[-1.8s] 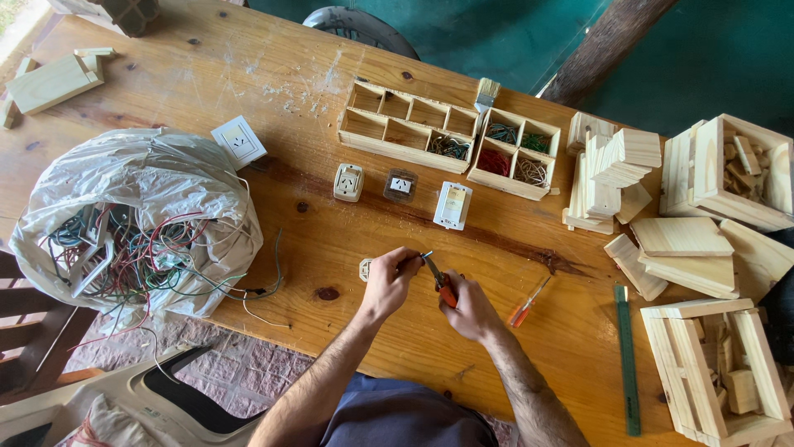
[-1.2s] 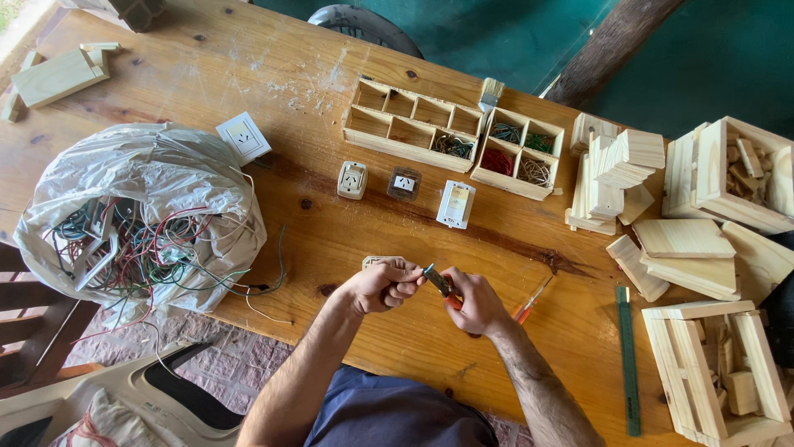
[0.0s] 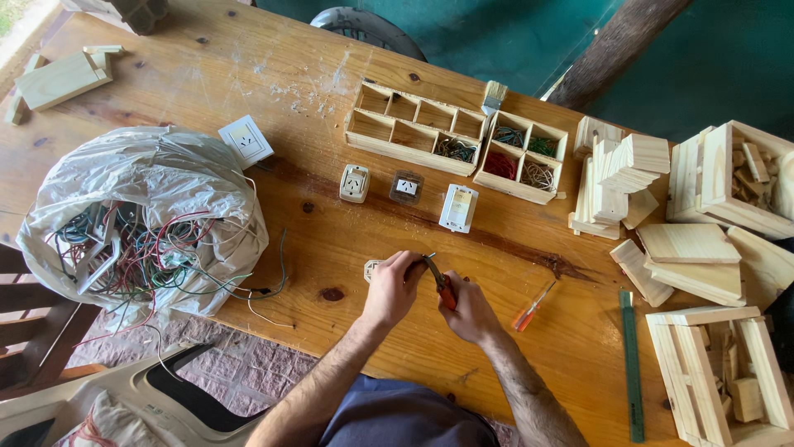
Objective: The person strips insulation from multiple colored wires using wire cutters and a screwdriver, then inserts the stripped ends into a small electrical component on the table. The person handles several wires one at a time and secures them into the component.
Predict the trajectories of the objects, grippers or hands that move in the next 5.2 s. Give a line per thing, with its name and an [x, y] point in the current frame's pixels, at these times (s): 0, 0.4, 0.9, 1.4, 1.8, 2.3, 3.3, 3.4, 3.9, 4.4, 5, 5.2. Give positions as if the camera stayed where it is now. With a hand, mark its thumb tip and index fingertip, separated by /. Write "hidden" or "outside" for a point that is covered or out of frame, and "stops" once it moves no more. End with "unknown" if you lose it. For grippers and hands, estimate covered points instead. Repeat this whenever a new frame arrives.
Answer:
short blue-green wire: [424, 258] [430, 267] [430, 264] [429, 276] [430, 268] [430, 268] [423, 266] [420, 263] [407, 254] [421, 263] stops
left hand: [422, 265]/[424, 262] [431, 267]/[429, 277] [427, 268]/[426, 265] [428, 277]/[424, 288] [431, 276]/[436, 280] [445, 275]/[441, 273] [449, 278]/[430, 277] [452, 280]/[430, 276] [403, 266]/[412, 263] [418, 267]/[422, 269] [421, 272]/[422, 276] [418, 270]/[420, 276]
right hand: [447, 300]/[443, 295] [447, 300]/[446, 298] [444, 301]/[442, 298] [444, 308]/[442, 303] [444, 309]/[438, 305] [440, 306]/[439, 305] [442, 299]/[444, 298] [441, 301]/[442, 300] [448, 310]/[456, 300] [444, 322]/[436, 308] [444, 320]/[441, 314] [441, 321]/[439, 314]

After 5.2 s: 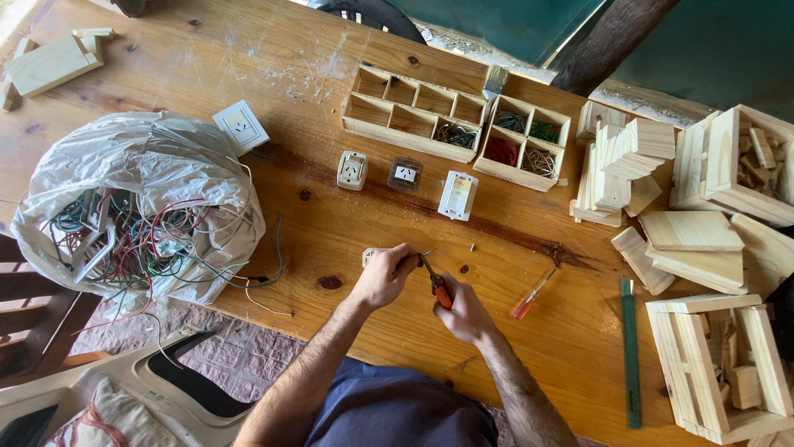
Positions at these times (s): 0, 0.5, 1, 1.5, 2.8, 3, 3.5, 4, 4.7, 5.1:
left hand: [416, 258]/[418, 264] [421, 257]/[417, 251] [422, 264]/[422, 273] [420, 255]/[421, 255] [422, 264]/[427, 274] [436, 273]/[431, 267] [439, 273]/[434, 267] [425, 264]/[430, 264] [428, 267]/[432, 263] [431, 270]/[432, 259]
right hand: [440, 309]/[437, 302] [437, 308]/[435, 300] [442, 305]/[442, 299] [439, 303]/[440, 297] [445, 300]/[445, 297] [441, 300]/[439, 298] [440, 301]/[439, 296] [443, 304]/[440, 296] [445, 296]/[445, 294] [445, 293]/[444, 295]

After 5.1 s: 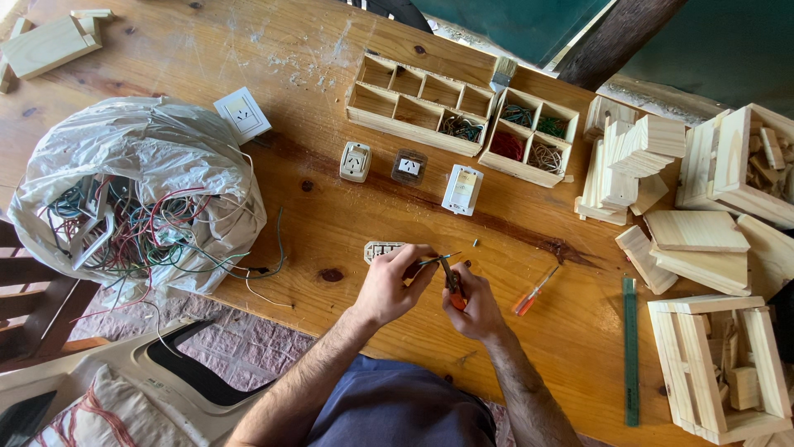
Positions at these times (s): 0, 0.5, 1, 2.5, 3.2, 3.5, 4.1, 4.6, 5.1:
left hand: [435, 266]/[436, 255] [432, 263]/[432, 280] [437, 270]/[433, 258] [433, 260]/[435, 266] [435, 259]/[436, 266] [435, 264]/[437, 276] [436, 257]/[437, 257] stops

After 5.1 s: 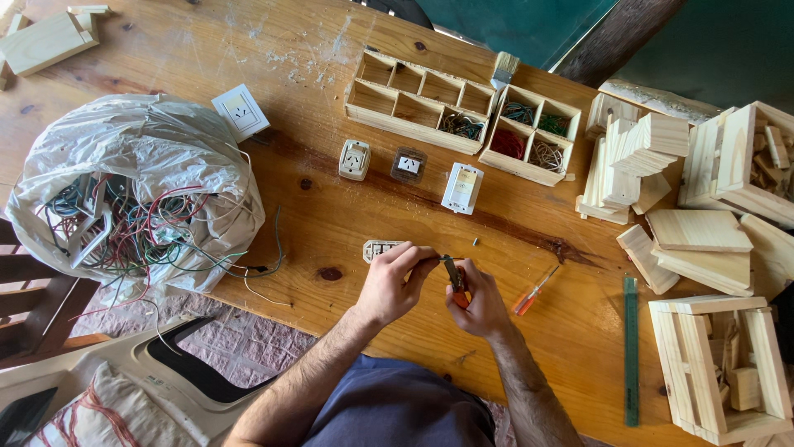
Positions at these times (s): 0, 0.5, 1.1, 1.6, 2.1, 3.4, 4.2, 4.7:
orange-handled wire cutters: [457, 283] [453, 287] [460, 291] [458, 288] [457, 282] [458, 274] [431, 308] [429, 304]
short blue-green wire: [444, 260] [440, 265] [423, 277] [437, 261] [441, 258] [427, 243] [379, 259] [370, 256]
left hand: [437, 258]/[438, 256] [442, 267]/[437, 261] [445, 276]/[413, 276] [459, 292]/[421, 267] [457, 278]/[443, 261] [420, 259]/[430, 243] [376, 260]/[378, 258] [373, 260]/[373, 255]
right hand: [451, 286]/[450, 281] [442, 289]/[442, 289] [447, 292]/[449, 285] [450, 295]/[450, 285] [450, 287]/[451, 284] [455, 304]/[449, 283] [434, 332]/[439, 321] [432, 329]/[435, 316]

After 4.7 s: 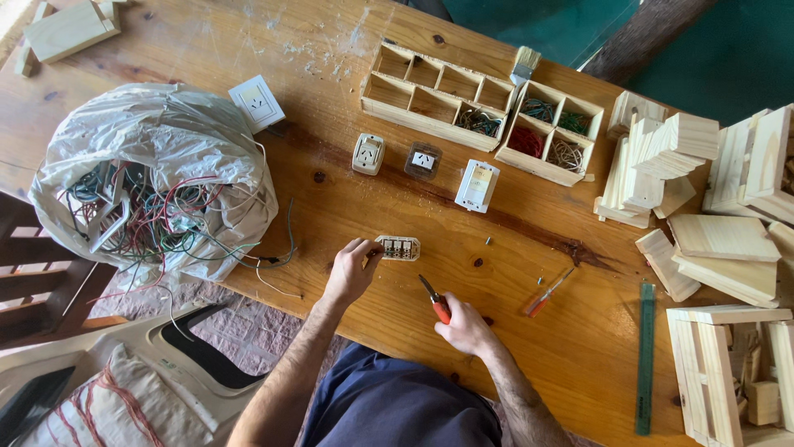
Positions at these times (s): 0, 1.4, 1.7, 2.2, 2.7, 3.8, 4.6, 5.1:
orange-handled wire cutters: [437, 300] [435, 298] [437, 289] [443, 280] [447, 277] stops
short blue-green wire: [380, 250] [379, 242] [400, 247] [433, 254] [441, 247] stops
left hand: [382, 254]/[382, 250] [385, 247]/[386, 226] [406, 254]/[405, 233] [430, 258]/[429, 237] [429, 254]/[431, 249] [432, 252]/[434, 252] [435, 250]/[436, 249] [431, 249]/[432, 259]
right hand: [439, 326]/[443, 313] [439, 324]/[443, 313] [440, 316]/[442, 304] [445, 306]/[442, 293] [449, 304]/[446, 291] stops

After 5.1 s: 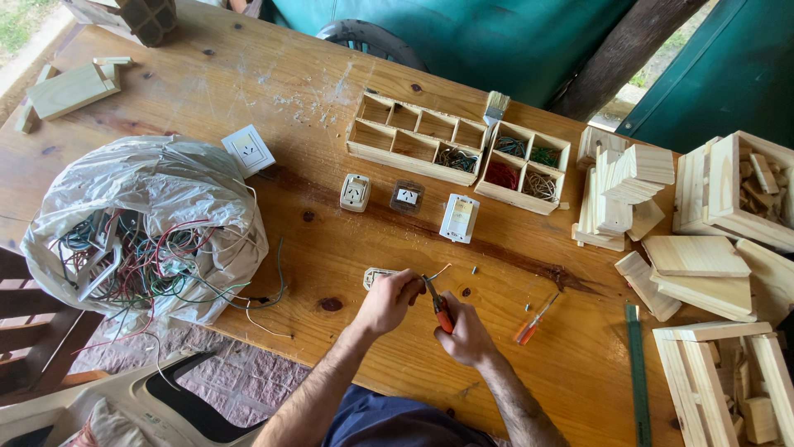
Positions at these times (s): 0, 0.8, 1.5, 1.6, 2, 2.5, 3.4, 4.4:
right hand: [443, 331]/[443, 324] [437, 333]/[436, 323] [437, 335]/[436, 325] [433, 334]/[443, 325] [437, 336]/[437, 325] [436, 337]/[436, 326] [440, 336]/[437, 324] [425, 338]/[427, 328]

